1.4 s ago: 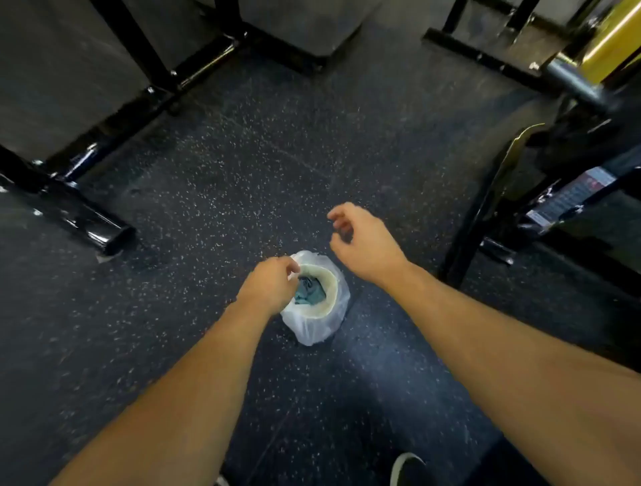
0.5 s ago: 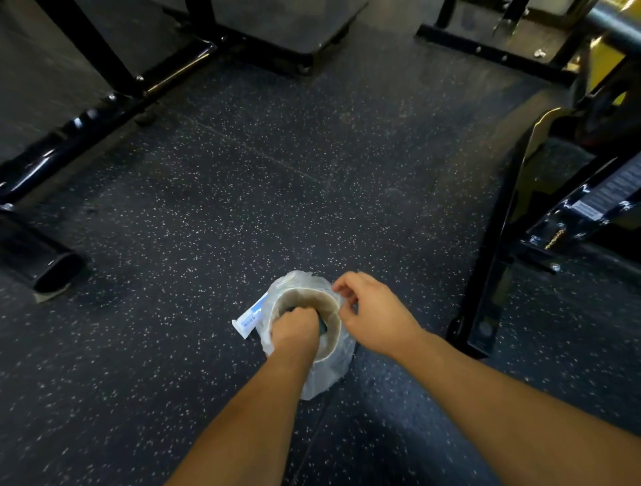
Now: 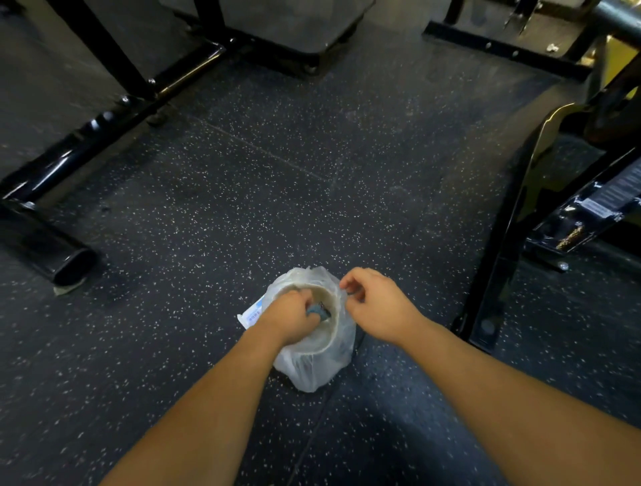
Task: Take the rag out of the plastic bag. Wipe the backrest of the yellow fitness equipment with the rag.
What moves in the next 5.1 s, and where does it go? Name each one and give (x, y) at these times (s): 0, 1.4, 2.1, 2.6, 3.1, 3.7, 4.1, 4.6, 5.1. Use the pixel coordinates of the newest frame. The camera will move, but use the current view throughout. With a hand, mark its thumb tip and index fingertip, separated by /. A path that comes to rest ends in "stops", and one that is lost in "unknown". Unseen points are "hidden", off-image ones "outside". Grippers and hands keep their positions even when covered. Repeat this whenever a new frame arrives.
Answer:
teal textured rag: (319, 312) (301, 276) (310, 123) hidden hidden hidden hidden hidden hidden
left hand: (312, 314)/(307, 313) (290, 256)/(298, 261) (262, 85)/(269, 93) unknown
right hand: (352, 299)/(340, 289) (298, 289)/(303, 277) (337, 132)/(349, 88) unknown

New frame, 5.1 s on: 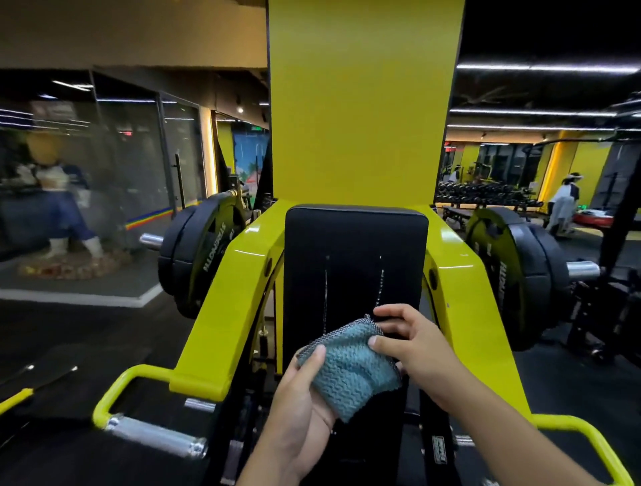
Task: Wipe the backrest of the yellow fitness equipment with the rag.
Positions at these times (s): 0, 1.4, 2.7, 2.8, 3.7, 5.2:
teal textured rag: (351, 368) (333, 251) (326, 277) (324, 308) (335, 260) (363, 223)
left hand: (326, 350)/(338, 345) (353, 259)/(341, 240) (347, 284)/(327, 270) (342, 307)/(321, 296) (356, 274)/(338, 253) (365, 250)/(367, 224)
right hand: (369, 341)/(373, 316) (380, 236)/(360, 218) (363, 237)/(337, 230) (362, 237)/(336, 230) (356, 235)/(331, 231) (367, 203)/(352, 209)

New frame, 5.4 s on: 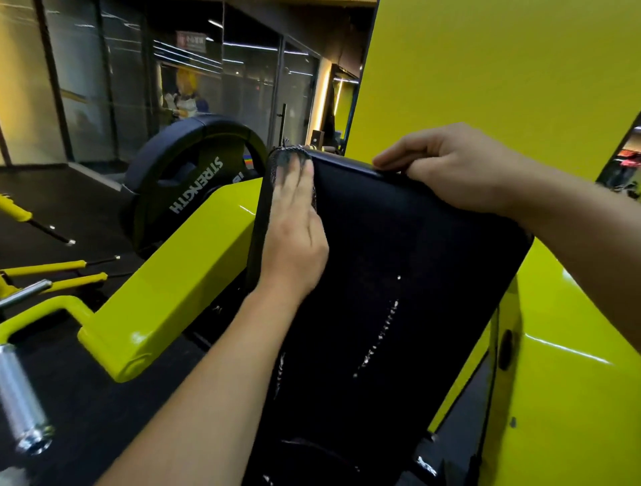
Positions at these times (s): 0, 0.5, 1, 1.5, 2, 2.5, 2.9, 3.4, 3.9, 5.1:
teal textured rag: (288, 163) (497, 265) (392, 254) (405, 258) (272, 204) (433, 282) (424, 277) (289, 231) (369, 263) (388, 310)
left hand: (309, 202)/(302, 156) (473, 316)/(511, 277) (404, 308)/(408, 260) (390, 306)/(415, 270) (283, 239)/(278, 197) (452, 340)/(453, 290) (405, 331)/(433, 290) (318, 265)/(295, 222) (401, 316)/(385, 268) (395, 364)/(402, 318)
right hand: (417, 170)/(374, 170) (416, 170)/(375, 167) (416, 172)/(375, 169) (411, 168)/(372, 168) (411, 171)/(371, 172) (414, 169)/(373, 170) (410, 167)/(372, 170) (407, 177)/(367, 167) (380, 224)/(349, 191) (442, 306)/(432, 252)

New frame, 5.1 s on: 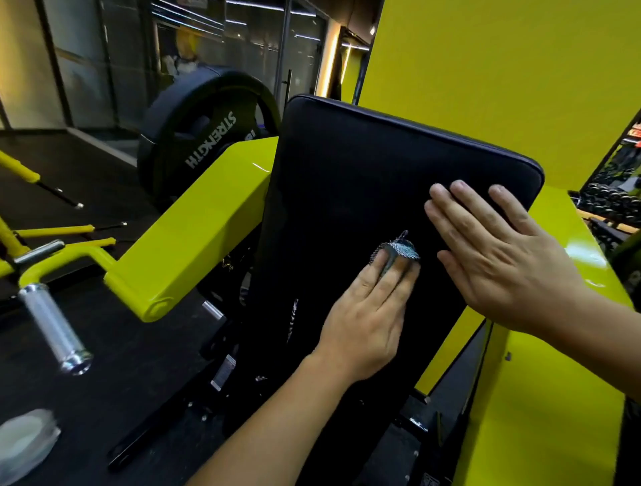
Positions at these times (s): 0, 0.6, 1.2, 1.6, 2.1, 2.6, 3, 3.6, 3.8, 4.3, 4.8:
teal textured rag: (396, 255) (338, 222) (297, 224) (408, 280) (340, 250) (349, 274) (355, 270) (406, 337) (398, 325) (365, 279) (371, 301)
left hand: (400, 303)/(409, 261) (354, 266)/(350, 224) (303, 272)/(305, 228) (425, 336)/(426, 286) (341, 301)/(346, 257) (366, 296)/(348, 253) (373, 293)/(345, 253) (427, 350)/(380, 322) (417, 329)/(369, 303) (377, 281)/(345, 258) (375, 255)/(371, 245)
right hand: (448, 247)/(442, 194) (444, 249)/(437, 194) (444, 250)/(437, 194) (445, 249)/(436, 195) (444, 249)/(435, 195) (444, 250)/(436, 194) (428, 247)/(418, 191) (404, 237)/(386, 182) (402, 237)/(385, 183) (404, 238)/(387, 184) (379, 286)/(373, 263)

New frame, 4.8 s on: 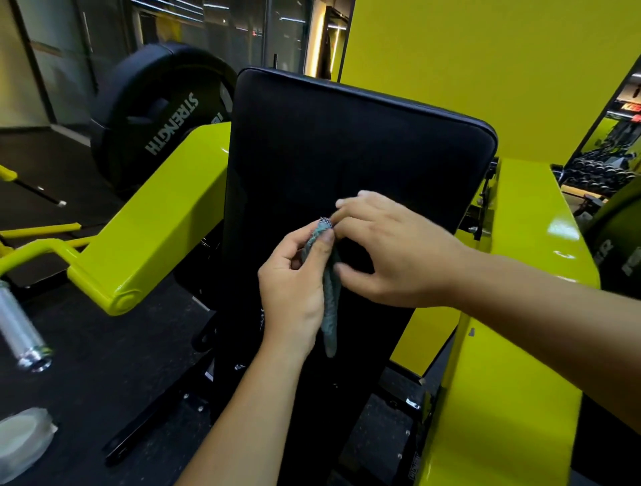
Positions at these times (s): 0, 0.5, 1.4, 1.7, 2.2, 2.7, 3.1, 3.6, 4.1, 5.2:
teal textured rag: (327, 281) (320, 302) (345, 299) (324, 299) (328, 308) (317, 313) (321, 309) (297, 330) (297, 329) (299, 339)
left hand: (329, 233)/(325, 222) (294, 270)/(290, 284) (304, 291)/(292, 319) (279, 267)/(295, 278) (322, 315)/(323, 321) (302, 278)/(338, 257) (317, 273)/(335, 266) (277, 308)/(293, 298) (300, 335)/(295, 312) (299, 316)/(309, 305)
right hand: (332, 264)/(331, 242) (340, 230)/(340, 233) (370, 225)/(351, 228) (359, 277)/(354, 280) (339, 251)/(359, 248) (323, 270)/(338, 279) (327, 284)/(327, 262) (346, 320)/(332, 311) (307, 329)/(304, 295) (326, 307)/(331, 305)

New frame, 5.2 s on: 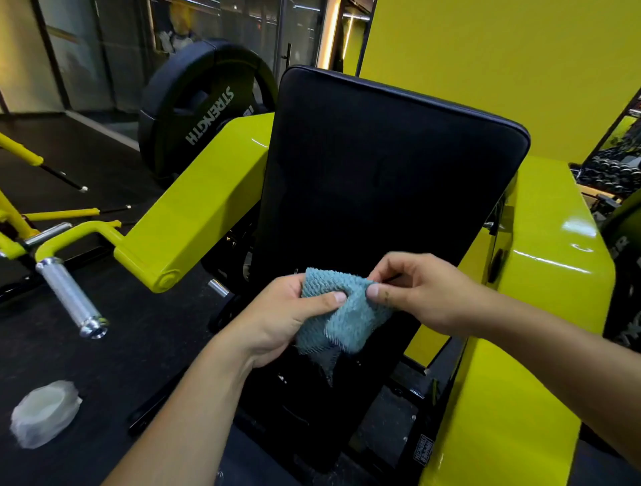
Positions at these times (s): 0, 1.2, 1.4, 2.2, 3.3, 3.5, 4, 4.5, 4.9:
teal textured rag: (340, 317) (349, 272) (370, 287) (363, 259) (280, 179) (266, 232) (287, 150) (262, 231) (258, 249)
left hand: (341, 297)/(347, 288) (386, 297)/(365, 259) (400, 322)/(384, 276) (400, 280)/(377, 244) (298, 208)/(287, 169) (286, 251)/(272, 216) (306, 172)/(293, 131) (278, 259)/(270, 221) (288, 252)/(264, 232)
right hand: (366, 289)/(370, 288) (387, 226)/(364, 192) (383, 227)/(360, 190) (387, 222)/(361, 186) (356, 199)/(339, 160) (357, 198)/(339, 158) (356, 198)/(338, 159) (356, 194)/(339, 155) (354, 194)/(337, 153)

